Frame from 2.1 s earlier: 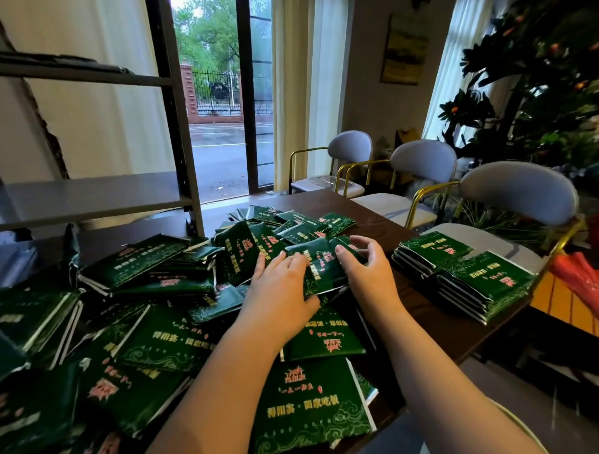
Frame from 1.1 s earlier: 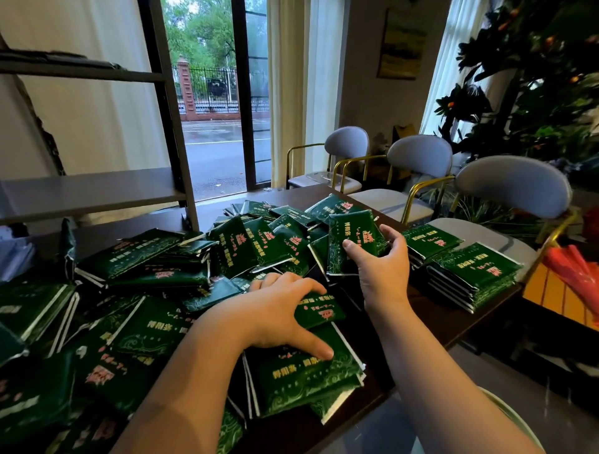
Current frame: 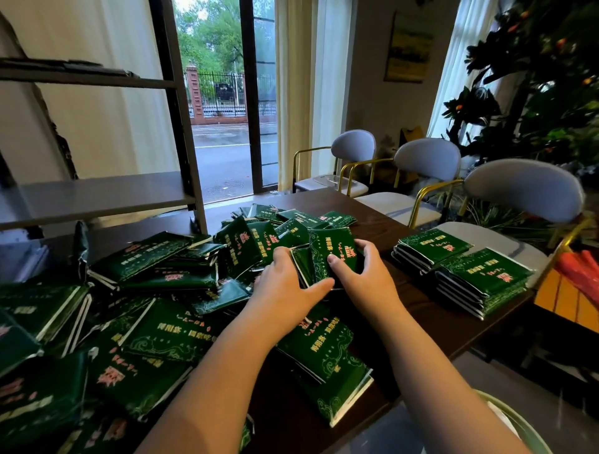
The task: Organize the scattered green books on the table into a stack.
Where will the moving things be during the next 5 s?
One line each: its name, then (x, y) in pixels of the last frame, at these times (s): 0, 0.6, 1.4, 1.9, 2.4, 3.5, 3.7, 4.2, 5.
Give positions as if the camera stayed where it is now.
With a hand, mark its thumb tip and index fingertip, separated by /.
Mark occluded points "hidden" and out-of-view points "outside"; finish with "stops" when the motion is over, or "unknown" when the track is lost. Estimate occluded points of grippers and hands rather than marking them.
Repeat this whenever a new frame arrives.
bundle of green booklets: (328, 256) (329, 252) (338, 237) (324, 234) (318, 246) (317, 247) (322, 251) (319, 248) (337, 247)
left hand: (342, 281)/(297, 255) (337, 306)/(303, 234) (315, 270)/(294, 230) (313, 274)/(300, 235) (321, 281)/(307, 229) (324, 276)/(294, 236) (325, 272)/(292, 222) (328, 274)/(293, 218) (331, 288)/(309, 219)
right hand: (329, 255)/(349, 239) (329, 254)/(349, 230) (339, 248)/(359, 217) (330, 253)/(340, 228) (324, 255)/(337, 217) (324, 235)/(324, 227) (335, 235)/(332, 222) (329, 236)/(320, 227) (335, 251)/(348, 226)

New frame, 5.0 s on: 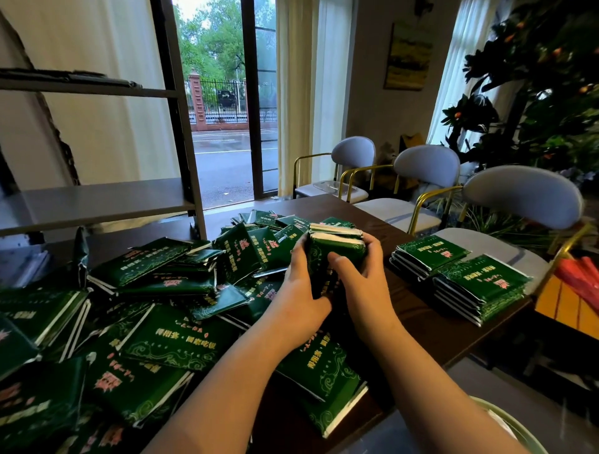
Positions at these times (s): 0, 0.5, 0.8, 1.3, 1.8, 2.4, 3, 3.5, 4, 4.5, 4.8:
bundle of green booklets: (334, 255) (325, 237) (354, 202) (393, 206) (402, 226) (395, 235) stops
bundle of green booklets: hidden hidden hidden hidden hidden hidden (325, 248) (341, 233) (292, 254) (289, 251) (290, 247)
left hand: (329, 295)/(307, 226) (309, 244)/(280, 214) (340, 214)/(309, 200) (390, 215)/(353, 202) (404, 240)/(401, 237) (369, 231)/(353, 219) (275, 265)/(258, 242) (276, 269)/(276, 225) (266, 263)/(240, 237) (277, 266)/(254, 230) (287, 261)/(252, 221)
right hand: (333, 258)/(346, 233) (340, 223)/(345, 214) (374, 195)/(369, 200) (405, 199)/(414, 192) (408, 228)/(411, 226) (390, 212)/(388, 201) (331, 257)/(336, 243) (339, 239)/(371, 201) (299, 254)/(310, 235) (300, 239)/(313, 229) (300, 239)/(320, 230)

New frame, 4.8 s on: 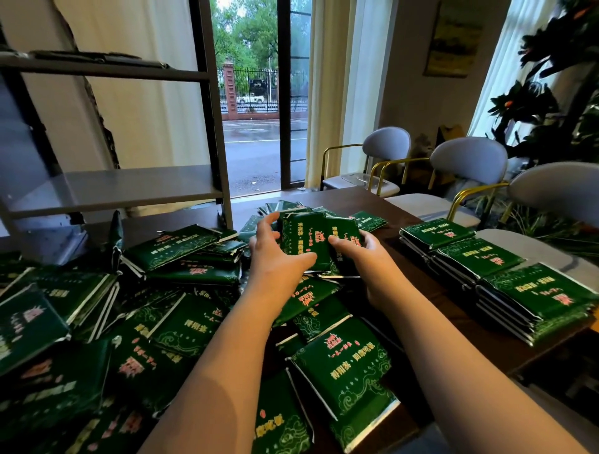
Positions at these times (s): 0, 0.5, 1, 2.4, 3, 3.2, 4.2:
bundle of green booklets: (318, 242) (324, 222) (321, 230) (327, 236) (334, 238) (341, 232) (341, 234)
left hand: (314, 256)/(280, 211) (314, 245)/(259, 194) (324, 259)/(294, 209) (335, 263)/(297, 210) (340, 265)/(306, 204) (343, 260)/(304, 196) (332, 234)/(323, 245)
right hand: (329, 234)/(350, 225) (334, 236)/(338, 222) (331, 253)/(332, 210) (350, 210)/(334, 207) (365, 200)/(339, 214) (331, 227)/(340, 208) (364, 229)/(353, 235)

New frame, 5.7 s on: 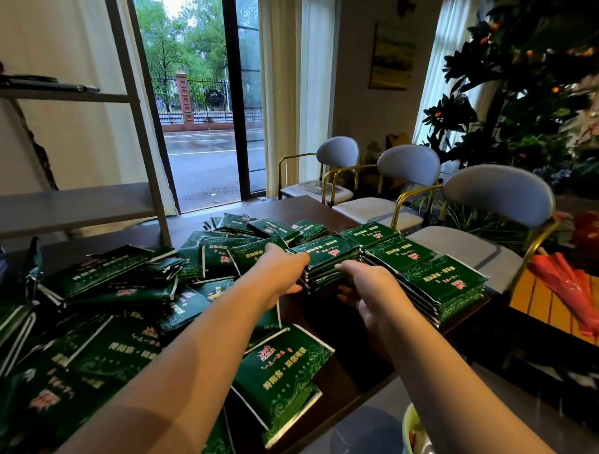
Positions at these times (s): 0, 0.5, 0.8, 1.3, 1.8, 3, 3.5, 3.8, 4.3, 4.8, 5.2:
bundle of green booklets: (255, 254) (257, 250) (251, 248) (235, 256) (239, 257) (234, 236) (287, 234) (295, 294) (286, 335) (300, 299) (309, 309)
left hand: (305, 253)/(273, 242) (215, 244)/(204, 228) (206, 250)/(202, 228) (231, 253)/(215, 224) (238, 259)/(209, 219) (226, 264)/(236, 208) (267, 253)/(245, 198) (286, 299)/(267, 266) (268, 411)/(262, 283) (279, 349)/(272, 263) (295, 336)/(285, 263)
right hand: (334, 267)/(334, 270) (244, 266)/(249, 250) (226, 264)/(237, 253) (245, 260)/(249, 233) (246, 257)/(266, 236) (221, 258)/(239, 199) (281, 255)/(307, 200) (296, 313)/(304, 287) (287, 350)/(294, 298) (305, 315)/(319, 253) (305, 340)/(326, 261)

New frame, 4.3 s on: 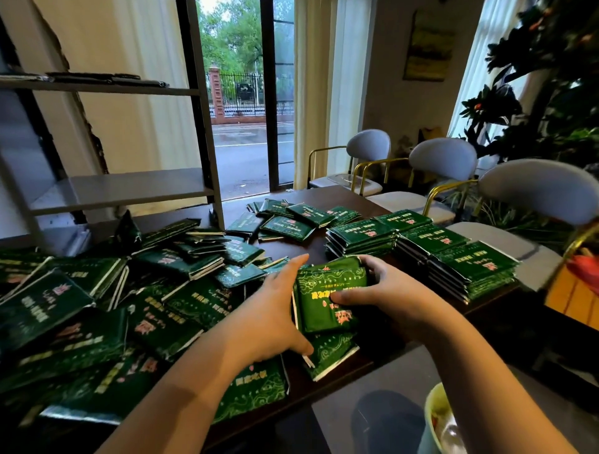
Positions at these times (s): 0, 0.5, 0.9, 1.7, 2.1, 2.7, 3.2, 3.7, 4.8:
bundle of green booklets: (330, 296) (345, 265) (352, 274) (365, 276) (365, 273) (366, 275) (375, 272) (387, 268) (383, 266)
bundle of green booklets: hidden (332, 351) (332, 351) (332, 351) (332, 351) (332, 351) (332, 351) (332, 351) (302, 336)
left hand: (316, 353)/(311, 251) (326, 304)/(324, 231) (339, 296)/(334, 233) (347, 302)/(335, 234) (353, 289)/(323, 233) (342, 270)/(325, 273) (348, 277)/(336, 302) (361, 289)/(367, 295) (312, 217)/(312, 220)
right hand: (333, 305)/(337, 267) (349, 278)/(362, 227) (348, 300)/(368, 235) (373, 292)/(388, 239) (393, 275)/(417, 250) (405, 293)/(405, 281) (392, 302)/(391, 297) (392, 302)/(396, 293) (314, 323)/(326, 302)

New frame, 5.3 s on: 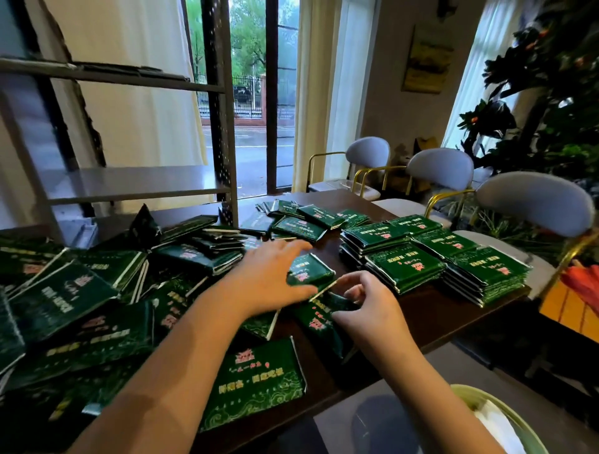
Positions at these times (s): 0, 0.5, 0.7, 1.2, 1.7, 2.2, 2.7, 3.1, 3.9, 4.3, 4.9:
bundle of green booklets: (326, 321) (334, 257) (293, 261) (291, 266) (315, 245) (306, 247) (309, 250) (300, 262) (306, 252) (320, 236) (298, 232)
left hand: (317, 288)/(312, 241) (296, 293)/(300, 253) (298, 294)/(289, 257) (259, 277)/(279, 244) (255, 260)/(271, 246) (284, 255)/(310, 239) (269, 266)/(275, 224) (270, 279)/(264, 232) (288, 280)/(283, 224) (278, 266)/(275, 218) (299, 268)/(278, 238)
right hand: (334, 317)/(336, 290) (347, 251)/(358, 231) (308, 259)/(313, 247) (288, 264)/(301, 251) (310, 247)/(328, 222) (322, 249)/(317, 245) (318, 248)/(338, 226) (303, 258)/(322, 221) (310, 256)/(331, 225) (322, 242)/(344, 211) (299, 259)/(304, 231)

